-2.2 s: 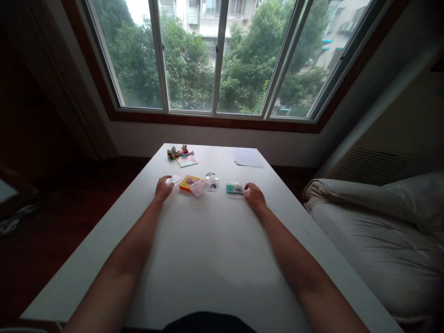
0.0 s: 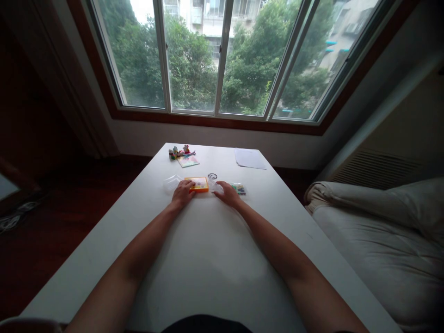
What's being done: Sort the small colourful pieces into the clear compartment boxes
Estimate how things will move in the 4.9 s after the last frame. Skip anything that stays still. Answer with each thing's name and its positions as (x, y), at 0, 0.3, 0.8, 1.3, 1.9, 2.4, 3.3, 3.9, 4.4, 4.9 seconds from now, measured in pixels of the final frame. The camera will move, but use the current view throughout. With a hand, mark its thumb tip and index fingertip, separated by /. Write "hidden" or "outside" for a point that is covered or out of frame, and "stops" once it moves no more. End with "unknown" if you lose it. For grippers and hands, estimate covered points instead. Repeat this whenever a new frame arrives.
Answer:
clear plastic hinged box: (217, 188) (227, 184) (235, 189) (233, 189) (240, 179) stops
clear box of colourful pieces: (239, 189) (249, 186) (255, 182) stops
left hand: (194, 192)/(197, 184) (196, 192)/(200, 186) (196, 193)/(200, 186) (190, 181)/(189, 177) (195, 186)/(195, 172) (198, 186)/(199, 177) (205, 190)/(206, 185) (215, 191)/(212, 182) (219, 190)/(211, 187) (217, 191)/(211, 186)
right hand: (216, 193)/(216, 183) (228, 189)/(229, 180) (235, 195)/(237, 182) (235, 188)/(232, 184) (227, 192)/(224, 188) (223, 196)/(221, 189) (224, 193)/(224, 188) (222, 193)/(221, 188) stops

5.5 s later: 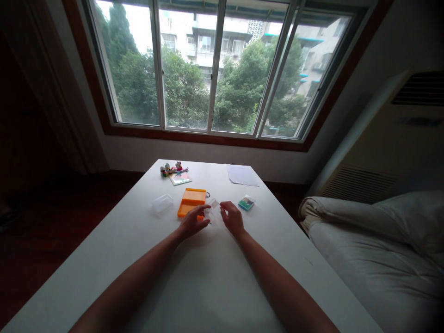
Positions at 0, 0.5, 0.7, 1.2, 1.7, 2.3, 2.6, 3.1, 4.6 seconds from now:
clear plastic hinged box: (227, 206) (227, 206) (227, 206) (227, 206) hidden hidden hidden hidden (208, 211)
left hand: (208, 221)/(210, 207) (204, 214)/(204, 202) (202, 214)/(203, 200) (200, 218)/(203, 214) (198, 217)/(202, 216) (199, 215)/(203, 217) (200, 216)/(204, 213) (201, 220)/(207, 214) (207, 215)/(203, 202)
right hand: (223, 208)/(220, 206) (212, 216)/(211, 214) (215, 213)/(214, 213) (217, 214)/(215, 214) (216, 215)/(214, 214) (216, 215)/(215, 216) (216, 215)/(215, 215) (220, 212)/(218, 210) (215, 217)/(211, 211)

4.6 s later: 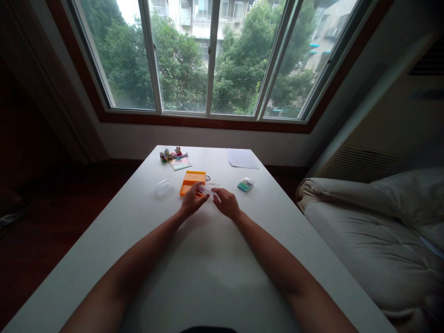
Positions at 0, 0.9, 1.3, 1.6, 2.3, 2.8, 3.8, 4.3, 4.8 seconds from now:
clear plastic hinged box: (208, 191) (213, 191) (211, 185) (212, 184) (227, 187) stops
left hand: (208, 195)/(203, 184) (206, 199)/(208, 186) (204, 193)/(202, 181) (206, 194)/(203, 179) (203, 200)/(208, 194) (205, 195)/(209, 192) (203, 194)/(206, 187) (201, 194)/(202, 192) (200, 193)/(203, 192)
right hand: (215, 197)/(211, 191) (223, 187)/(223, 187) (220, 191)/(219, 187) (214, 195)/(211, 191) (229, 191)/(228, 193) (223, 196)/(223, 196) (221, 194)/(220, 188) (221, 194)/(218, 192) (221, 194)/(217, 193)

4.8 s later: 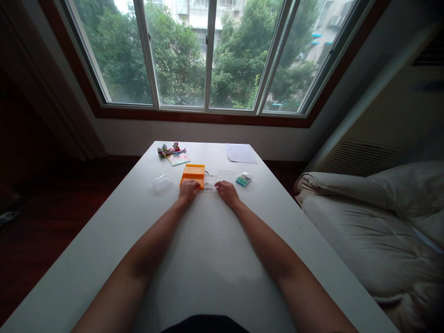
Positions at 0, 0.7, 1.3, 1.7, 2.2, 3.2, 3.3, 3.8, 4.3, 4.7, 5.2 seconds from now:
clear plastic hinged box: (162, 182) (162, 182) (162, 182) (162, 182) (162, 182) (194, 194) (199, 195) (202, 191) (168, 182) (169, 182) (168, 177)
left hand: (198, 187)/(201, 187) (198, 187)/(203, 181) (201, 190)/(206, 182) (179, 178)/(178, 170) (165, 183)/(161, 173) (198, 198)/(192, 185) (201, 202)/(195, 186) (198, 201)/(200, 189) (164, 185)/(163, 175) (161, 186)/(163, 179) (175, 191)/(177, 181)
right hand: (219, 189)/(215, 187) (220, 189)/(218, 186) (219, 190)/(219, 187) (219, 186)/(217, 184) (213, 187)/(210, 188) (205, 194)/(200, 189) (208, 191)/(203, 186) (215, 185)/(213, 184) (215, 186)/(213, 184) (215, 187)/(212, 187) (214, 188)/(211, 188)

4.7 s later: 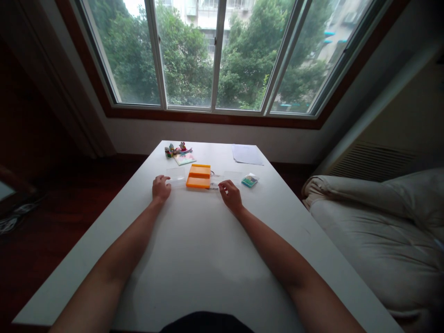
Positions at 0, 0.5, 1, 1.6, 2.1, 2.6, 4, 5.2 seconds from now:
left hand: (169, 184)/(171, 178) (182, 189)/(185, 180) (183, 190)/(185, 184) (184, 190)/(186, 184) (182, 187)/(182, 182) (182, 189)/(183, 183) (183, 189)/(185, 183) (184, 189)/(188, 183)
right hand: (222, 187)/(219, 187) (221, 188)/(219, 188) (222, 188)/(219, 189) (221, 188)/(219, 188) (222, 188)/(219, 189) (221, 188)/(219, 189) (232, 187)/(228, 186) (250, 184)/(255, 179)

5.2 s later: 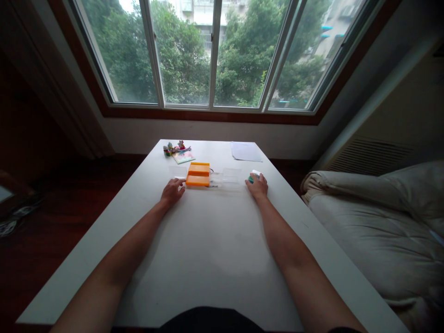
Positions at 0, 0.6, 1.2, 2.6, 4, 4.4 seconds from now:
clear box of colourful pieces: (254, 177) (258, 171) (190, 196) (200, 192) (209, 194) (207, 192)
left hand: (183, 187)/(187, 182) (189, 189)/(192, 187) (196, 193)/(199, 188) (204, 194)/(201, 182) (203, 204)/(204, 185) (203, 202)/(202, 182)
right hand: (248, 180)/(253, 175) (253, 174)/(263, 167) (199, 204)/(193, 193) (206, 195)/(205, 194) unknown

